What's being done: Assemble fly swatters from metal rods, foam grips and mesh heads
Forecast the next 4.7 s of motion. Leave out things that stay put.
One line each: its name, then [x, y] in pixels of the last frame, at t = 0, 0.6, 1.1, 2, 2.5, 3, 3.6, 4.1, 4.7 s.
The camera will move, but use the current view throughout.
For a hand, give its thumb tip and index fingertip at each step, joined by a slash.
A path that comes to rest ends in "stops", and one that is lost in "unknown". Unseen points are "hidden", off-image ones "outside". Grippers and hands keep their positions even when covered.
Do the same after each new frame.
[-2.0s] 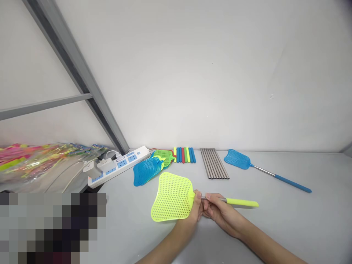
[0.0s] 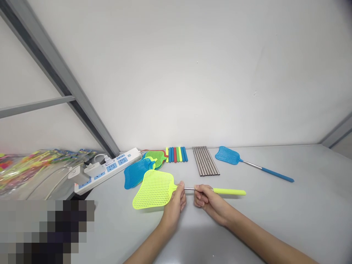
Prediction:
neon yellow fly swatter: [175, 188] [179, 196] [178, 199] [176, 205] [178, 211] [178, 213] [177, 207] [175, 201] [176, 193]
left hand: [184, 182]/[179, 199] [195, 195]/[194, 204] [197, 195]/[198, 201] [196, 200]/[202, 206] [197, 210]/[203, 206] [197, 211]/[204, 203] [196, 205]/[201, 208] [199, 203]/[200, 205] [190, 191]/[193, 197]
right hand: [197, 187]/[203, 197] [198, 190]/[205, 205] [198, 191]/[205, 207] [201, 189]/[205, 212] [199, 194]/[206, 213] [199, 192]/[206, 214] [201, 190]/[205, 212] [198, 194]/[204, 212] [197, 193]/[200, 208]

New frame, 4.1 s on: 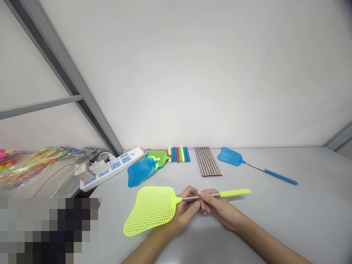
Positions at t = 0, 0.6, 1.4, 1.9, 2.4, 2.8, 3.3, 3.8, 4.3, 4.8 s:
neon yellow fly swatter: [179, 199] [179, 192] [178, 194] [176, 202] [176, 204] [177, 203] [175, 198] [177, 195] [178, 182] [182, 183]
left hand: [202, 202]/[203, 204] [193, 190]/[196, 196] [197, 196]/[197, 201] [198, 196]/[197, 214] [195, 199]/[195, 217] [191, 192]/[193, 214] [192, 188]/[184, 207] [190, 184]/[187, 204] [199, 175]/[198, 194] [197, 173]/[206, 192]
right hand: [201, 193]/[207, 211] [200, 192]/[203, 207] [200, 194]/[204, 209] [198, 198]/[204, 217] [199, 198]/[207, 213] [200, 197]/[207, 208] [203, 192]/[213, 203] [203, 189]/[212, 202] [204, 180]/[209, 193] [208, 179]/[215, 192]

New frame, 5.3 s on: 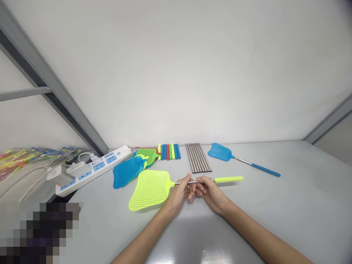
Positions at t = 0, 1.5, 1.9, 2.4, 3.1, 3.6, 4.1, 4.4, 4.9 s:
neon yellow fly swatter: [172, 184] [174, 183] [173, 185] [173, 185] [171, 185] [166, 182] [166, 181] [161, 186] [157, 186]
left hand: [192, 175]/[195, 192] [189, 175]/[195, 193] [192, 176]/[196, 194] [194, 179]/[196, 190] [192, 179]/[187, 192] [187, 177]/[180, 189] [188, 177]/[187, 189] [191, 181]/[190, 193] [193, 181]/[196, 195]
right hand: [198, 179]/[206, 190] [200, 177]/[207, 190] [199, 178]/[207, 192] [199, 178]/[206, 191] [198, 180]/[207, 187] [202, 176]/[208, 182] [202, 177]/[211, 187] [198, 179]/[207, 192] [196, 182]/[202, 195]

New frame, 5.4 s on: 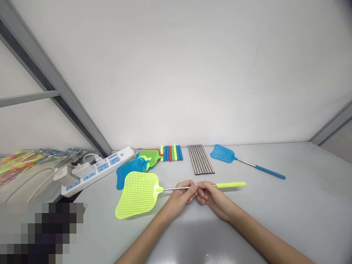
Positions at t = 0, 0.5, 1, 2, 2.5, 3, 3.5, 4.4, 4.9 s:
left hand: [197, 184]/[200, 197] [200, 188]/[202, 195] [199, 189]/[201, 192] [197, 187]/[199, 191] [198, 187]/[199, 191] [198, 187]/[200, 191] [196, 185]/[198, 198] [191, 182]/[187, 198] [191, 181]/[187, 197]

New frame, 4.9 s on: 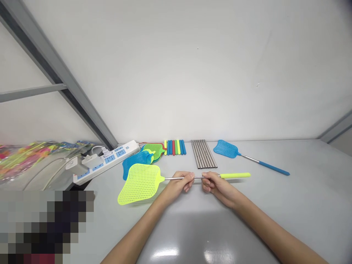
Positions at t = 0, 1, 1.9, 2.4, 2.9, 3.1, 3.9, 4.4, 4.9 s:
neon yellow fly swatter: [162, 179] [159, 175] [160, 175] [160, 175] [161, 176] [160, 176] [153, 187] stops
left hand: [194, 173]/[189, 188] [190, 171]/[185, 184] [190, 171]/[184, 185] [190, 173]/[184, 185] [191, 172]/[186, 186] [191, 172]/[188, 186] [197, 175]/[197, 195] stops
right hand: [204, 173]/[213, 183] [205, 171]/[214, 180] [206, 171]/[215, 180] [206, 172]/[213, 180] [205, 171]/[213, 182] [205, 172]/[213, 184] [201, 180]/[208, 190] stops

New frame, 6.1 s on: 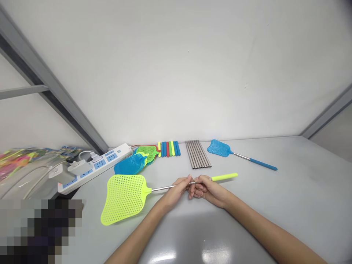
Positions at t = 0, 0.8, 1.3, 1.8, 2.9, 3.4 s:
left hand: [190, 175]/[194, 194] [185, 170]/[192, 191] [183, 169]/[190, 189] [187, 173]/[193, 192] [193, 175]/[191, 192] [194, 176]/[199, 189]

